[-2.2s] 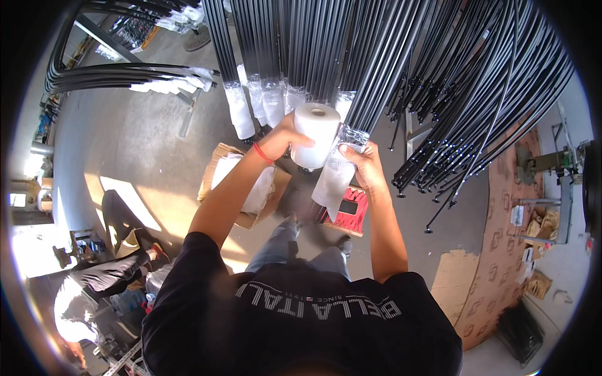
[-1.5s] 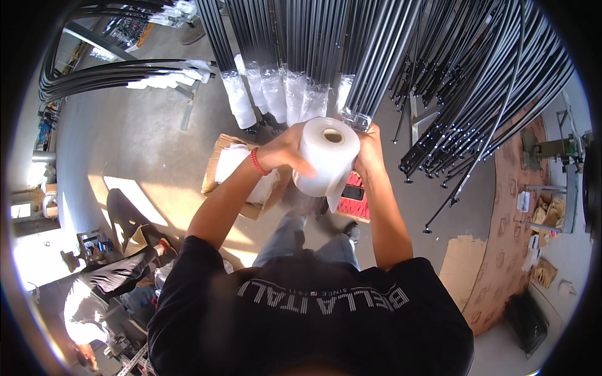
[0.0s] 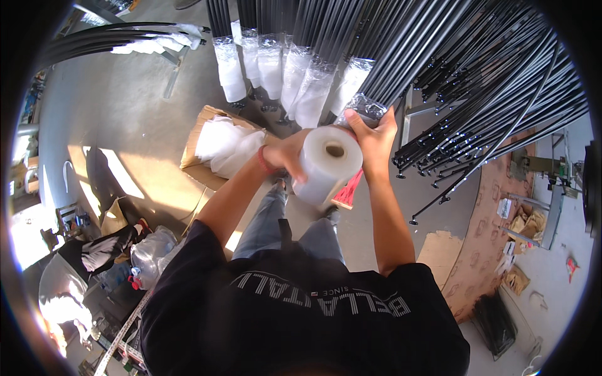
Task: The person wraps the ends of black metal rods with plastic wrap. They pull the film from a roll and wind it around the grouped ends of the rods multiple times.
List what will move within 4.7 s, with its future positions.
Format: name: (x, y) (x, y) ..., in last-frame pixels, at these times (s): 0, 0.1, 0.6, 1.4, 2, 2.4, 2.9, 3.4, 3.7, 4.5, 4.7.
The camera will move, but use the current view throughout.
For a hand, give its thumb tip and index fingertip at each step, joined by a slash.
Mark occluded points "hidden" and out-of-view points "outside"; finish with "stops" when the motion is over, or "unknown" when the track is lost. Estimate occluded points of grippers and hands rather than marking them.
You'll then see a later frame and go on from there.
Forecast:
roll of clear plastic wrap: (326, 166) (331, 162) (332, 146) (366, 140) (341, 109) (304, 160) (352, 200) (346, 225) (340, 219) (329, 195) (336, 192)
bundle of black rods with film-wrapped end: (400, 61) (404, 67) (407, 61) outside (400, 20) (374, 33) stops
left hand: (308, 185)/(348, 139) (306, 171)/(354, 137) (316, 159)/(348, 114) (365, 149)/(385, 112) (334, 123)/(351, 88) (303, 171)/(313, 138) (359, 212)/(362, 183) (352, 209)/(353, 213) (341, 204)/(340, 206) (328, 201)/(328, 200) (325, 205)/(327, 205)
right hand: (353, 108)/(366, 101) (361, 111)/(366, 104) (367, 87)/(364, 92) unknown

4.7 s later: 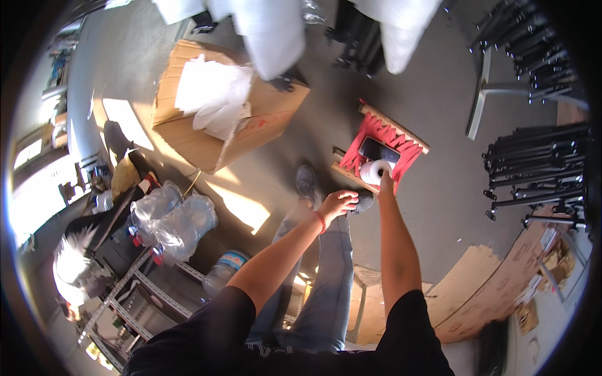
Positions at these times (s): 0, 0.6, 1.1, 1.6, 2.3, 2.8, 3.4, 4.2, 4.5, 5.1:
white foam sheet: hidden hidden (195, 94) outside (559, 250) (521, 241) (538, 260) (535, 244) (539, 229) (574, 168)
left hand: (352, 196)/(357, 195) (225, 102)/(225, 95) (191, 104)/(195, 104) unknown
right hand: (384, 167)/(384, 176) (345, 220)/(343, 214) (317, 237)/(321, 221) (489, 348)/(497, 332) unknown

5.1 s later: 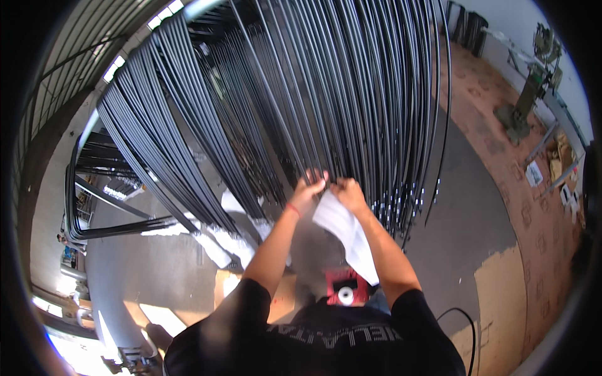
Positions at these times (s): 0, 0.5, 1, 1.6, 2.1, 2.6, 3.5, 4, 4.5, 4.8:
bundle of curved black metal rods: (292, 108) (292, 100) (310, 181) (285, 100) (253, 104) (231, 117) (254, 124) (277, 146) (287, 166) (298, 177)
white foam sheet: (348, 235) (371, 237) (398, 258) (353, 166) (289, 129) (264, 138) (285, 130) (328, 166) (339, 222) (349, 242)
left hand: (323, 182)/(324, 174) (319, 183)/(328, 180) (316, 184)/(323, 178) (308, 191)/(314, 187) (298, 198)/(305, 194) (271, 200)/(276, 194) (294, 199)/(300, 189) (299, 193)/(308, 182) (313, 229)/(319, 218) (314, 242)/(317, 236)
right hand: (332, 186)/(336, 186) (329, 214)/(336, 211) (367, 235)/(367, 230) (304, 107)/(310, 104) (230, 84)/(230, 84) (210, 97)/(208, 95) (224, 80)/(229, 73) (261, 133)/(273, 128) (286, 193)/(292, 182) (306, 227)/(309, 217)

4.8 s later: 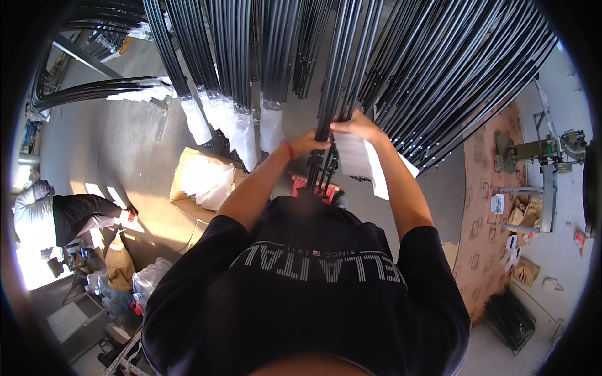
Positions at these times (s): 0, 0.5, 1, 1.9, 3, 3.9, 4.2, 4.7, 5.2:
bundle of curved black metal rods: (344, 75) (344, 82) (336, 91) (340, 123) (339, 108) (330, 138) (334, 141) (335, 135) (333, 130)
white foam sheet: (367, 162) (339, 192) (345, 207) (353, 225) (345, 241) (324, 230) (308, 224) (323, 218) (318, 215)
left hand: (331, 146)/(332, 141) (334, 150)/(333, 148) (330, 156)/(338, 147) (333, 171)/(344, 166) (325, 166)/(341, 168) (305, 199)/(331, 175) (307, 198)/(334, 181) (305, 201)/(338, 178) (305, 195)/(333, 175)
right hand: (331, 127)/(333, 119) (342, 149)/(344, 148) (333, 167)/(334, 167) (322, 189)/(324, 184) (334, 235)/(334, 232) (321, 198)/(331, 190) (329, 222)/(336, 216) (318, 199)/(329, 200) (331, 198)/(336, 198)

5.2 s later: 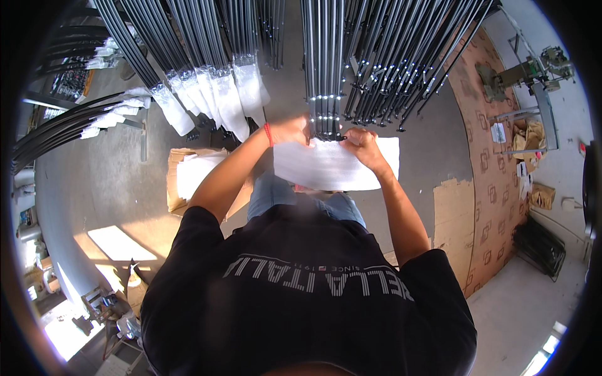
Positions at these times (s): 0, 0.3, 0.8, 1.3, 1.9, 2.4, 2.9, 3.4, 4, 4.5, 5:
bundle of curved black metal rods: (324, 66) (321, 63) (321, 70) (322, 73) (318, 62) (325, 63) (311, 61) (316, 55) (316, 45) (309, 39) (310, 41)
white foam sheet: (334, 164) (321, 166) (316, 166) (308, 165) (302, 155) (305, 157) (297, 152) (296, 140) (299, 135) (315, 135) (319, 136)
left hand: (314, 145)/(338, 114) (313, 145)/(326, 127) (306, 140)/(319, 129) (299, 128)/(302, 127) (296, 118)/(292, 117) (298, 131)/(294, 127) (284, 109)/(283, 114) (290, 107)/(286, 109) (314, 90)/(325, 83) (311, 94)/(316, 87) (319, 89)/(318, 87)
right hand: (343, 143)/(348, 142) (336, 141)/(339, 138) (335, 138)/(336, 137) (335, 129)/(338, 131) (326, 123)/(331, 126) (331, 117)/(333, 119) (317, 131)/(324, 127) (325, 110)/(333, 107) (325, 102)/(331, 101) (312, 110)/(323, 103) (318, 106)/(325, 104)

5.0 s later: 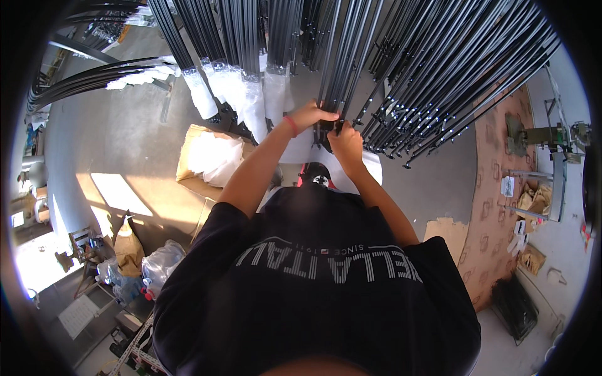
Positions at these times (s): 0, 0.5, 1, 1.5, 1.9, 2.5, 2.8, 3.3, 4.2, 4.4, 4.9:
white foam sheet: (327, 158) (341, 161) (332, 161) (352, 159) (340, 160) (325, 162) (325, 163) (316, 159) (354, 163) (357, 157) (359, 158)
left hand: (339, 116)/(340, 112) (344, 111)/(351, 113) (344, 115)/(348, 116) (338, 133)/(350, 120) (320, 136)/(334, 126) (314, 131)/(305, 135) (320, 131)/(313, 133) (316, 128)/(313, 131) (342, 139)/(344, 127) (341, 140)/(342, 128) (336, 139)/(337, 128)
right hand: (335, 130)/(342, 128) (345, 133)/(349, 133) (351, 121)/(352, 123) (354, 125)/(352, 123) (338, 135)/(335, 123) (323, 131)/(325, 122) (325, 132)/(328, 122) (320, 135)/(335, 122) (362, 163)/(359, 142) (367, 152)/(369, 135) (388, 147)/(388, 143)

